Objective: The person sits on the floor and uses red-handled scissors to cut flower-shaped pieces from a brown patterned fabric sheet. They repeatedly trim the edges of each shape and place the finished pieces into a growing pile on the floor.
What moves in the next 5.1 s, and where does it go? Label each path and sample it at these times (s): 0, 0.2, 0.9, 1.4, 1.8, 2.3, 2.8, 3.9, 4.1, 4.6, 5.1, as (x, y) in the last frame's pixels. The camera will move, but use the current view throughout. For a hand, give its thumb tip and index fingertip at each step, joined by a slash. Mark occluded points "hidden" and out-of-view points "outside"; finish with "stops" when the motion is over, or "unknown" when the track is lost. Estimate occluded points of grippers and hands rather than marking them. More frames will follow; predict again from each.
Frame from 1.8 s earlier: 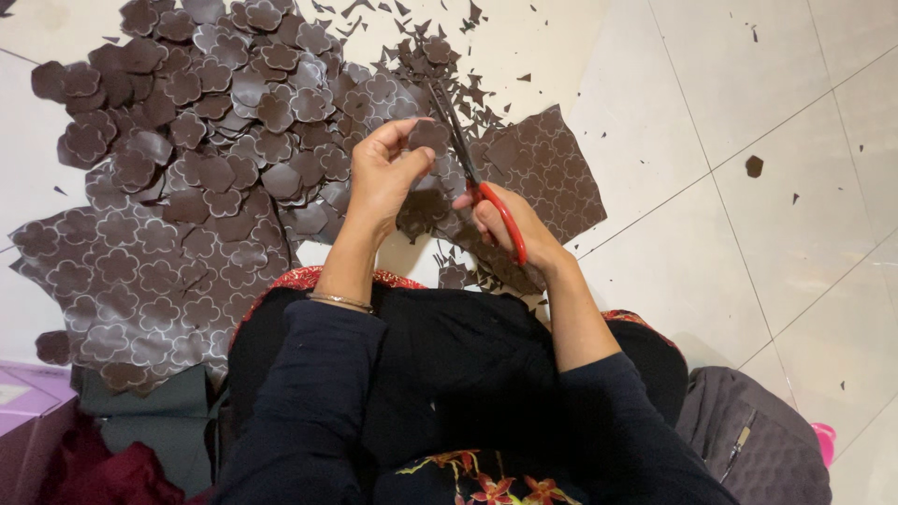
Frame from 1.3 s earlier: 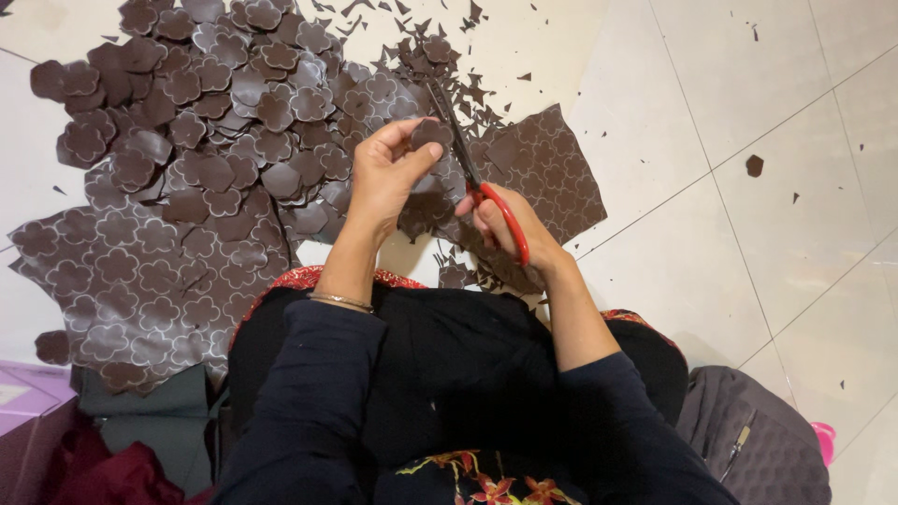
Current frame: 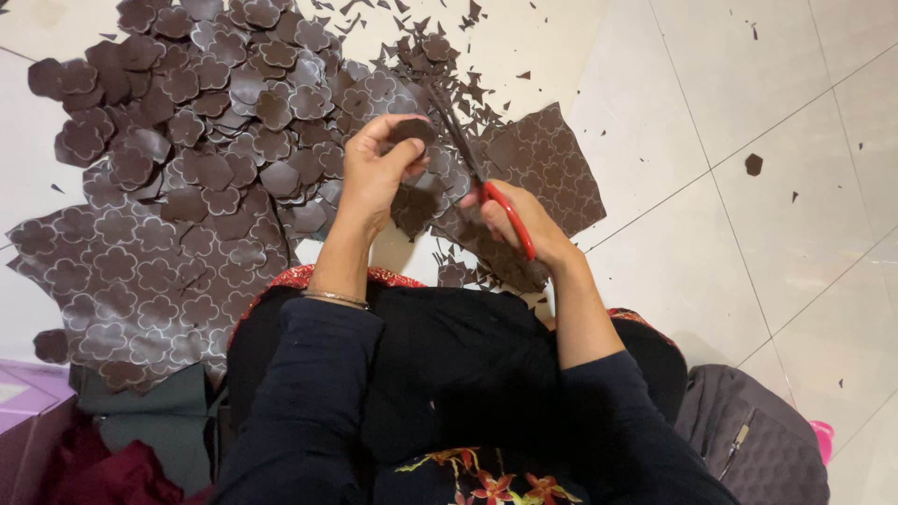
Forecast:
red-handled scissors: (481, 182) (476, 185) (475, 172) (476, 179) (493, 164) (580, 158) (845, 371) hidden hidden hidden hidden
left hand: (421, 141)/(423, 120) (425, 142)/(425, 117) (428, 137)/(417, 109) (416, 131)/(419, 110) (286, 112)/(218, 120) (280, 127)/(201, 86) (265, 284)/(265, 254) (289, 296)/(280, 253) (290, 291)/(281, 249) (283, 293)/(278, 261) (285, 306)/(272, 269)
right hand: (479, 203)/(469, 207) (474, 209)/(465, 211) (479, 185)/(467, 206) (470, 200)/(471, 215) (482, 177)/(476, 193) (550, 169)/(554, 185) (804, 365)/(785, 376) outside outside/(781, 503) outside outside

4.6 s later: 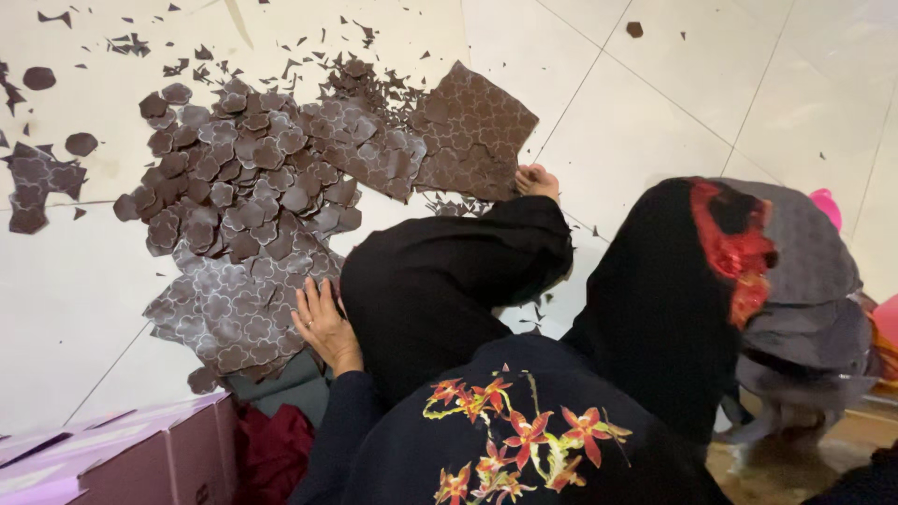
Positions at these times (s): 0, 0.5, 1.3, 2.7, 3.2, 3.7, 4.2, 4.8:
red-handled scissors: hidden hidden (591, 220) (504, 216) (527, 208) (544, 203) (621, 195) (573, 269)
brown flower-patterned fabric sheet: (365, 146) (365, 146) (365, 146) (365, 146) (399, 172) (471, 214) (475, 224) (425, 241)
left hand: (334, 281)/(319, 258) (339, 290)/(318, 266) (338, 284)/(313, 260) (407, 163)/(376, 168) (446, 169)/(423, 152) (488, 257)/(502, 278) (500, 258)/(526, 278) (485, 257)/(507, 254)
right hand: (806, 243)/(782, 255) (841, 259)/(805, 264) (578, 240)/(561, 250) (479, 232)/(477, 238) (520, 199)/(486, 222) (507, 236)/(497, 215) (575, 244)/(571, 219) (587, 309)/(543, 289)

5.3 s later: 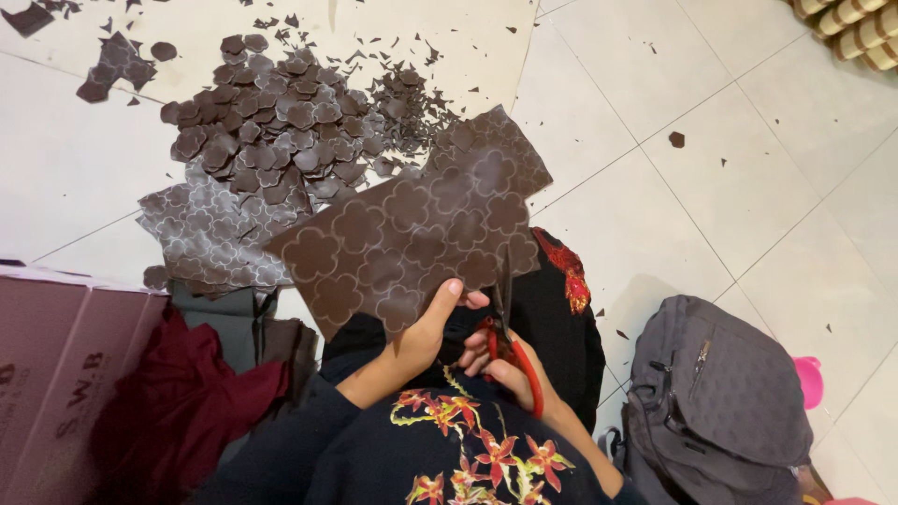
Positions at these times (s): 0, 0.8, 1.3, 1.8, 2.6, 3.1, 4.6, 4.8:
red-handled scissors: (504, 325) (504, 326) (485, 343) (554, 278) (606, 295) (571, 291) (577, 273) (521, 306)
brown flower-patterned fabric sheet: (407, 247) (407, 268) (379, 235) (455, 266) (518, 262) (467, 261) (390, 250) (366, 245)
left hand: (454, 289)/(478, 303) (447, 301)/(463, 314) (398, 267)/(402, 256) (451, 293)/(447, 278) (406, 385)/(427, 362) (461, 311)/(466, 280) (441, 276)/(440, 257) (431, 264)/(431, 245)
right hand: (497, 364)/(473, 341) (488, 364)/(474, 351) (498, 398)/(457, 350) (526, 313)/(520, 292) (545, 310)/(552, 279) (504, 326)/(504, 298) (560, 300)/(540, 274) (523, 343)/(494, 314)

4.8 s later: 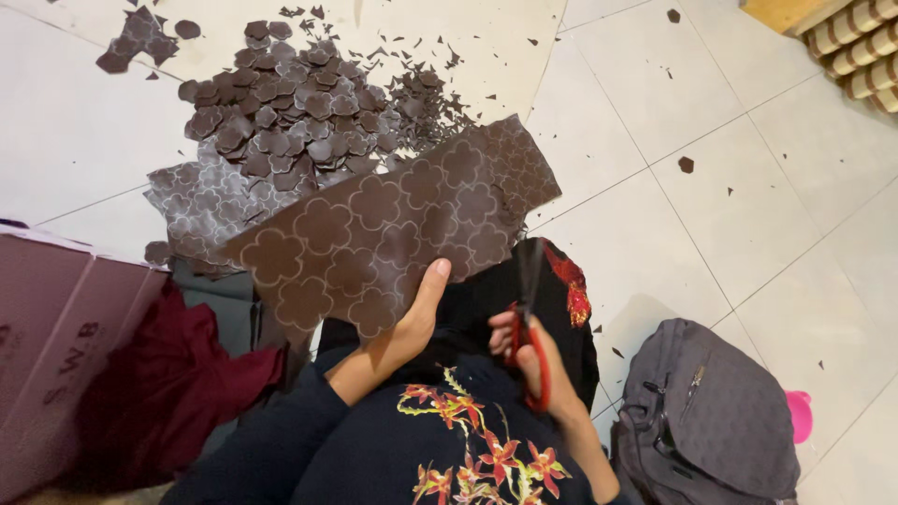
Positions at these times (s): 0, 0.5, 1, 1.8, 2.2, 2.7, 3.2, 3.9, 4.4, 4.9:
red-handled scissors: (525, 316) (500, 330) (498, 330) (502, 334) (502, 336) (502, 337) (502, 337) (505, 334) stops
brown flower-patterned fabric sheet: (379, 238) (392, 261) (393, 262) (389, 266) (389, 266) (386, 267) (385, 267) (401, 269) stops
left hand: (441, 264)/(442, 245) (461, 281)/(468, 276) (464, 285)/(473, 285) (466, 288)/(473, 286) (468, 290)/(473, 284) (467, 291)/(472, 285) (468, 291)/(472, 285) (476, 304)/(483, 317) (477, 306)/(480, 320) (480, 305)/(489, 334)
right hand: (525, 352)/(496, 322) (509, 373)/(471, 343) (520, 378)/(483, 357) (522, 375)/(493, 364) (517, 378)/(493, 366) (516, 380)/(495, 369) (517, 381)/(499, 373) (522, 375)/(483, 364) (532, 374)/(502, 370) (528, 373)/(489, 368)

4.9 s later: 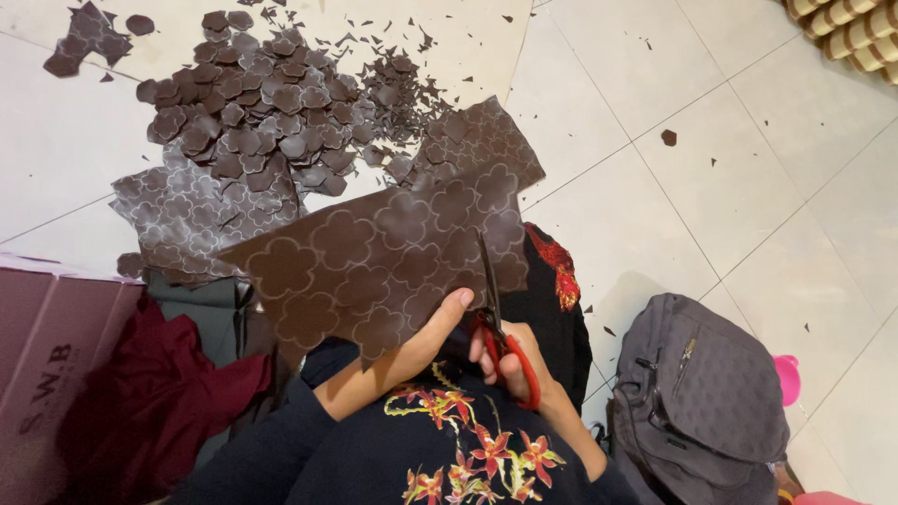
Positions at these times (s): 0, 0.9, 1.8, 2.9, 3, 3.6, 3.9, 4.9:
red-handled scissors: (497, 321) (497, 316) (506, 316) (510, 314) (514, 314) (514, 311) (512, 309) (546, 306)
brown flower-patterned fabric sheet: (384, 264) (397, 270) (402, 276) (408, 281) (415, 286) (415, 281) (414, 277) (388, 229)
left hand: (465, 296)/(476, 324) (474, 307)/(473, 353) (481, 318)/(481, 356) (483, 325)/(495, 350) (484, 333)/(497, 349) (486, 329)/(508, 342) (485, 328)/(499, 355) (439, 270)/(443, 273)
right hand: (517, 361)/(480, 357) (521, 358)/(483, 361) (527, 353)/(484, 355) (527, 352)/(485, 347) (538, 340)/(481, 349) (537, 342)/(497, 355) (539, 337)/(497, 357) (564, 308)/(519, 328)

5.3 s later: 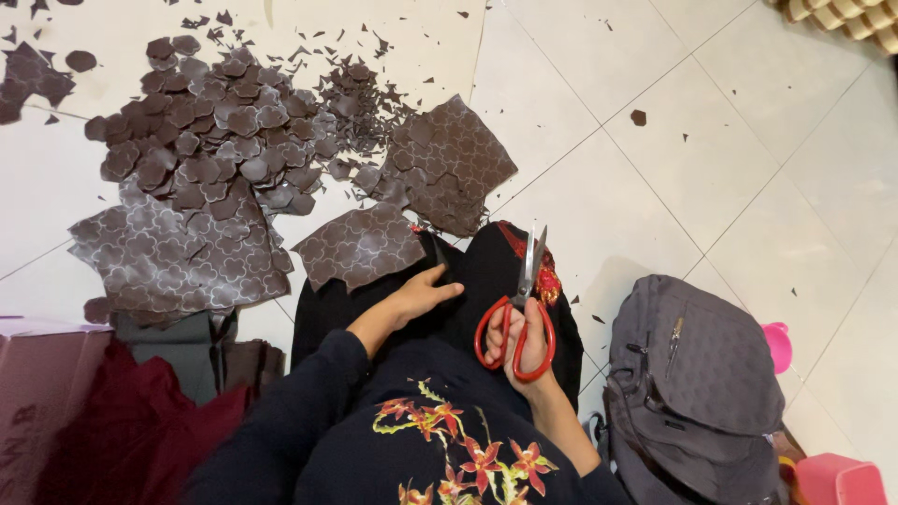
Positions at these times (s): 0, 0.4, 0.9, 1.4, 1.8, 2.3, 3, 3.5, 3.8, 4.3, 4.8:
red-handled scissors: (523, 296) (523, 284) (546, 275) (551, 275) (538, 277) (472, 321) (471, 324) (472, 321) (473, 323) (485, 319) (486, 318)
narrow brown fabric strip: (435, 252) (479, 263) (472, 300) (473, 297) (447, 254) (446, 251) (453, 252) (451, 251) (442, 246) (428, 274) (434, 262)
left hand: (471, 283)/(452, 257) (436, 278)/(439, 264) (440, 318)/(456, 280) (441, 299)/(450, 267) (428, 286)/(417, 269) (437, 282)/(417, 268) (439, 286)/(420, 278) (439, 287)/(419, 279) (429, 282)/(408, 268) (397, 294)/(403, 250) (331, 297)/(401, 218)
right hand: (537, 298)/(498, 325) (528, 294)/(485, 305) (505, 303)/(503, 315) (512, 301)/(507, 316) (527, 309)/(491, 288) (486, 368)/(443, 326) (490, 372)/(434, 331) (501, 367)/(449, 342) (496, 374)/(442, 330) (514, 369)/(466, 342) (523, 363)/(465, 357)

